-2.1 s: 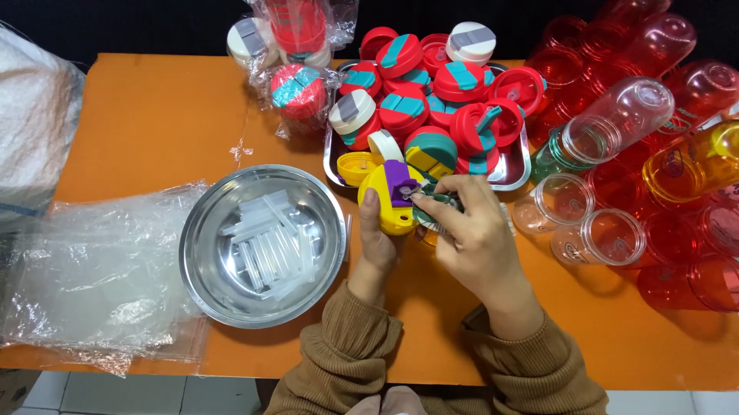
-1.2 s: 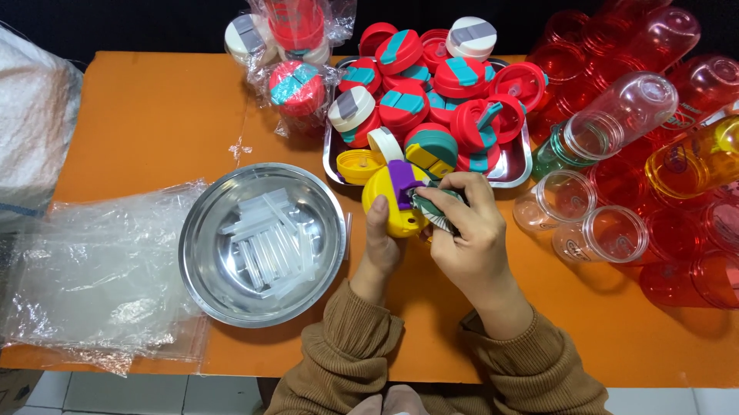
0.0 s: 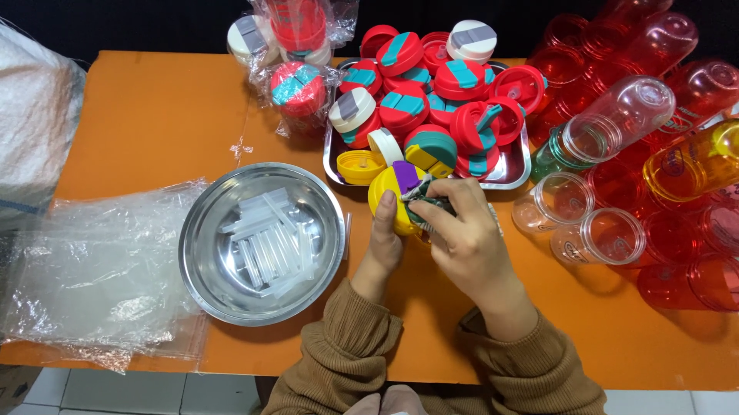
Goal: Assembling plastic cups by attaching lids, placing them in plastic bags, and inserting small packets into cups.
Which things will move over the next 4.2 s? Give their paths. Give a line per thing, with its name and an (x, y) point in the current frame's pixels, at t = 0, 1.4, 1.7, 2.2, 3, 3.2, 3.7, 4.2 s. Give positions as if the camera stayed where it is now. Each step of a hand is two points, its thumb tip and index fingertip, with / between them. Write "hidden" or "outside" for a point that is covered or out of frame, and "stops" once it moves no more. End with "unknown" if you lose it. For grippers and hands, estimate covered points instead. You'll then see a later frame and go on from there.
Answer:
yellow lid with purple flap: (400, 197) (400, 193) (413, 193) (393, 186) (394, 179) (393, 180) (385, 186) (386, 192)
green and white leaf-print cloth: (430, 206) (436, 229) (439, 233) (447, 231) (422, 190) (421, 188) (418, 187) (428, 185)
left hand: (387, 188)/(419, 180) (403, 183)/(422, 170) (427, 216)/(417, 171) (374, 196)/(386, 158) (360, 193)/(366, 158) (364, 197)/(366, 157) (354, 201)/(378, 155) (379, 204)/(370, 158)
right hand: (437, 206)/(414, 206) (414, 225)/(416, 207) (415, 209)/(416, 198) (418, 225)/(423, 185) (424, 203)/(411, 198) (420, 207)/(407, 204) (421, 209)/(409, 205) (439, 194)/(427, 172)

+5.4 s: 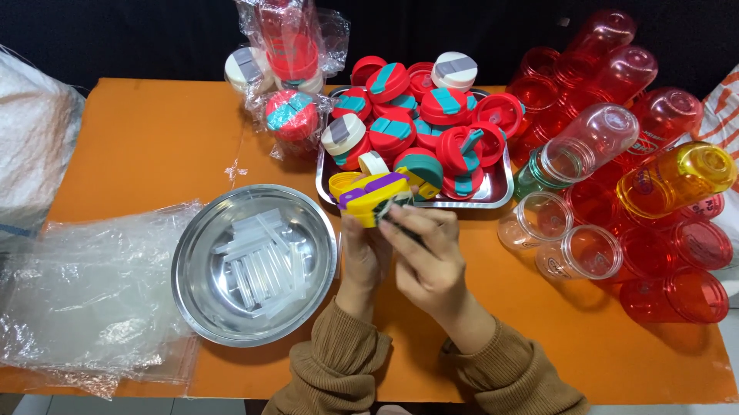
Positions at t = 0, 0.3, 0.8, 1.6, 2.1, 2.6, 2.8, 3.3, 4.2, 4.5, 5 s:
yellow lid with purple flap: (374, 198) (383, 193) (372, 201) (368, 203) (372, 205) (377, 206) (379, 214) (391, 217) (395, 213) (408, 231) (410, 238)
green and white leaf-print cloth: (398, 213) (396, 213) (391, 213) (396, 216) (393, 222) (389, 232) (411, 217) (430, 222) (457, 221) (413, 223) (431, 223)
left hand: (346, 220)/(363, 180) (359, 207)/(357, 174) (362, 211)/(363, 177) (352, 222)/(364, 183) (368, 230)/(377, 190) (358, 223)/(373, 179) (351, 228)/(374, 179) (362, 225)/(391, 188) (353, 199)/(401, 203) (371, 203)/(415, 208) (375, 204)/(420, 214)
right hand: (404, 233)/(382, 226) (398, 237)/(376, 229) (397, 239)/(378, 231) (398, 236)/(386, 231) (397, 243)/(384, 234) (395, 252)/(378, 242) (420, 229)/(407, 221) (433, 220)/(422, 206) (449, 213)/(449, 197) (428, 224)/(404, 219) (428, 225)/(406, 224)

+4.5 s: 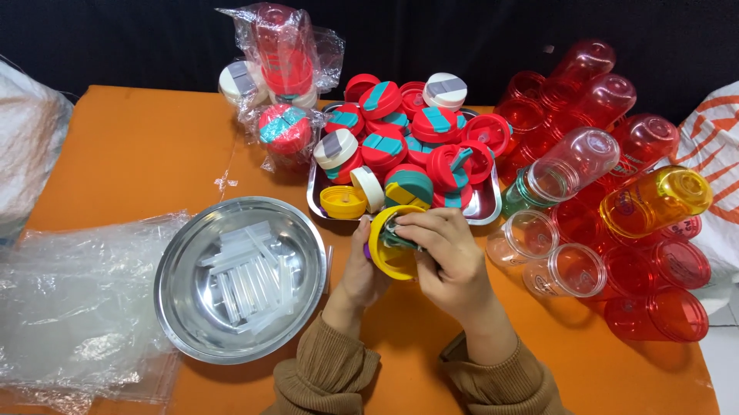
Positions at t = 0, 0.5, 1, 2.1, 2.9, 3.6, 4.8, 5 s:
yellow lid with purple flap: (397, 242) (400, 249) (401, 251) (380, 234) (375, 233) stops
green and white leaf-print cloth: (403, 234) (420, 235) (422, 234) (404, 243) (391, 263) (397, 259) (386, 258) (384, 280)
left hand: (361, 214)/(405, 219) (366, 215)/(410, 226) (371, 217)/(408, 222) (339, 220)/(367, 205) (334, 219)/(363, 200) (339, 220)/(365, 202) (339, 229)/(370, 195) (337, 231)/(371, 198)
right hand: (417, 235)/(395, 231) (417, 236)/(396, 235) (422, 242)/(393, 242) (406, 261)/(392, 234) (404, 275)/(387, 248) (400, 265)/(386, 251) (405, 272)/(387, 266) (395, 287)/(372, 271)

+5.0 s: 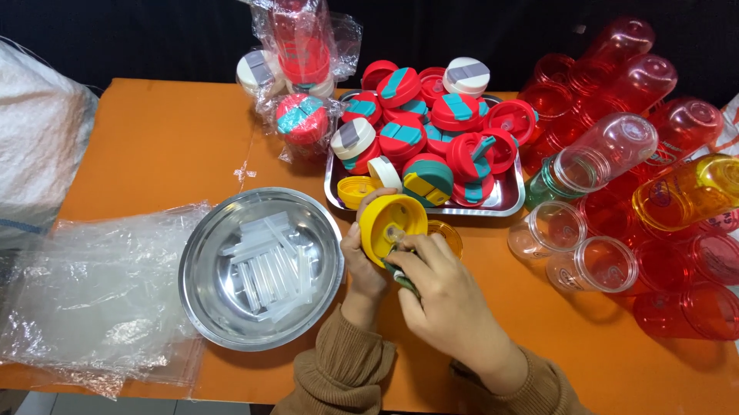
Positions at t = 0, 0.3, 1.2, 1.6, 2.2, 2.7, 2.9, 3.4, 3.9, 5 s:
yellow lid with purple flap: (393, 229) (396, 225) (401, 221) (402, 221) (400, 220) (397, 219) (402, 222) (407, 208) (407, 215) (399, 212)
green and white leaf-print cloth: (402, 272) (412, 253) (420, 252) (413, 260) (415, 262) (411, 264) (426, 242) (419, 254) (428, 249) (415, 256)
left hand: (354, 223)/(388, 189) (356, 203)/(384, 190) (349, 209)/(405, 196) (367, 223)/(385, 181) (349, 204)/(396, 192) (360, 214)/(392, 188) (362, 205)/(401, 190) (385, 216)/(403, 185) (364, 207)/(416, 201) (363, 212)/(403, 188)
right hand: (413, 280)/(390, 263) (424, 265)/(402, 255) (414, 259)/(406, 252) (401, 259)/(401, 254) (416, 267)/(401, 254) (415, 274)/(396, 248) (440, 253)/(423, 243) (409, 248)/(405, 239) (428, 253)/(416, 246) (417, 254)/(398, 240)

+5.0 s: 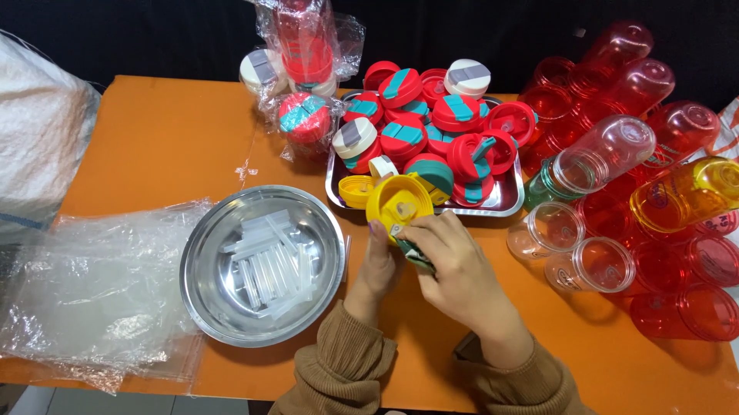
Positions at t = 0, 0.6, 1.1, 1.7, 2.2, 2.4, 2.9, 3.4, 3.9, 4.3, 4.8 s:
yellow lid with purple flap: (400, 210) (404, 212) (395, 216) (414, 237) (424, 247) (421, 246) (383, 212) (399, 210) (382, 202) (385, 225) (320, 225)
green and white leaf-print cloth: (416, 254) (423, 253) (430, 241) (444, 215) (441, 217) (438, 219) (406, 245) (395, 245) (493, 235) (467, 292) (476, 299)
left hand: (365, 210)/(404, 186) (372, 222)/(422, 203) (351, 201)/(408, 198) (375, 209)/(428, 219) (403, 217)/(442, 221) (402, 216)/(435, 197) (344, 204)/(380, 184) (379, 213)/(392, 184) (396, 216)/(346, 181) (393, 236)/(352, 208) (295, 229)/(309, 209)
right hand: (417, 252)/(399, 238) (410, 244)/(406, 235) (442, 248)/(412, 240) (460, 216)/(430, 202) (461, 215)/(426, 211) (457, 219)/(422, 212) (431, 252)/(405, 243) (426, 251)/(393, 233) (503, 242)/(500, 213) (462, 275)/(467, 250) (365, 282)/(362, 280)

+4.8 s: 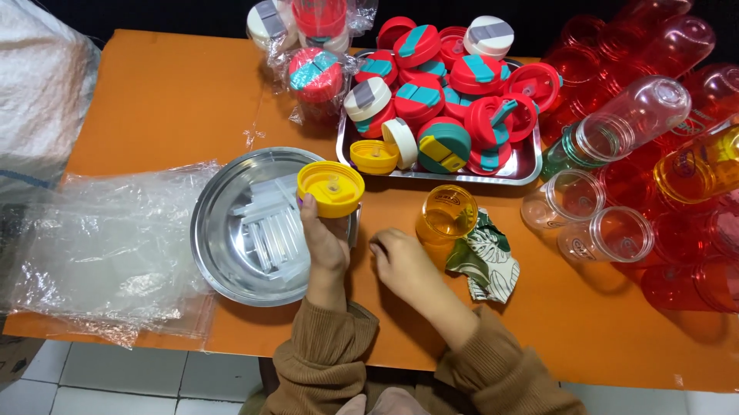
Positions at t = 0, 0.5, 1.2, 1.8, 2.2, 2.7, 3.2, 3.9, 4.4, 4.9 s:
yellow lid with purple flap: (330, 189) (340, 191) (411, 166) (412, 180) (417, 185) (419, 185) (417, 182) (443, 188) (524, 207) (451, 194)
clear plastic straw: (358, 227) (361, 230) (504, 180) (463, 190) (473, 190) (473, 189) (462, 180) (450, 158) (482, 194) hidden
left hand: (306, 192)/(319, 173) (310, 195)/(334, 177) (383, 165)/(395, 133) (394, 183)/(404, 134) (405, 193)/(413, 139) (410, 195)/(414, 141) (387, 176)/(416, 148) (387, 168)/(422, 204) (466, 244)/(446, 186) (462, 232)/(443, 173)
right hand: (374, 248)/(371, 247) (369, 250)/(376, 249) (481, 180)/(484, 171) (445, 197)/(449, 188) (451, 191)/(451, 186) (451, 189)/(449, 185) (444, 194)/(457, 169) (421, 224)/(476, 163) (502, 242)/(528, 177) (432, 227)/(434, 165)

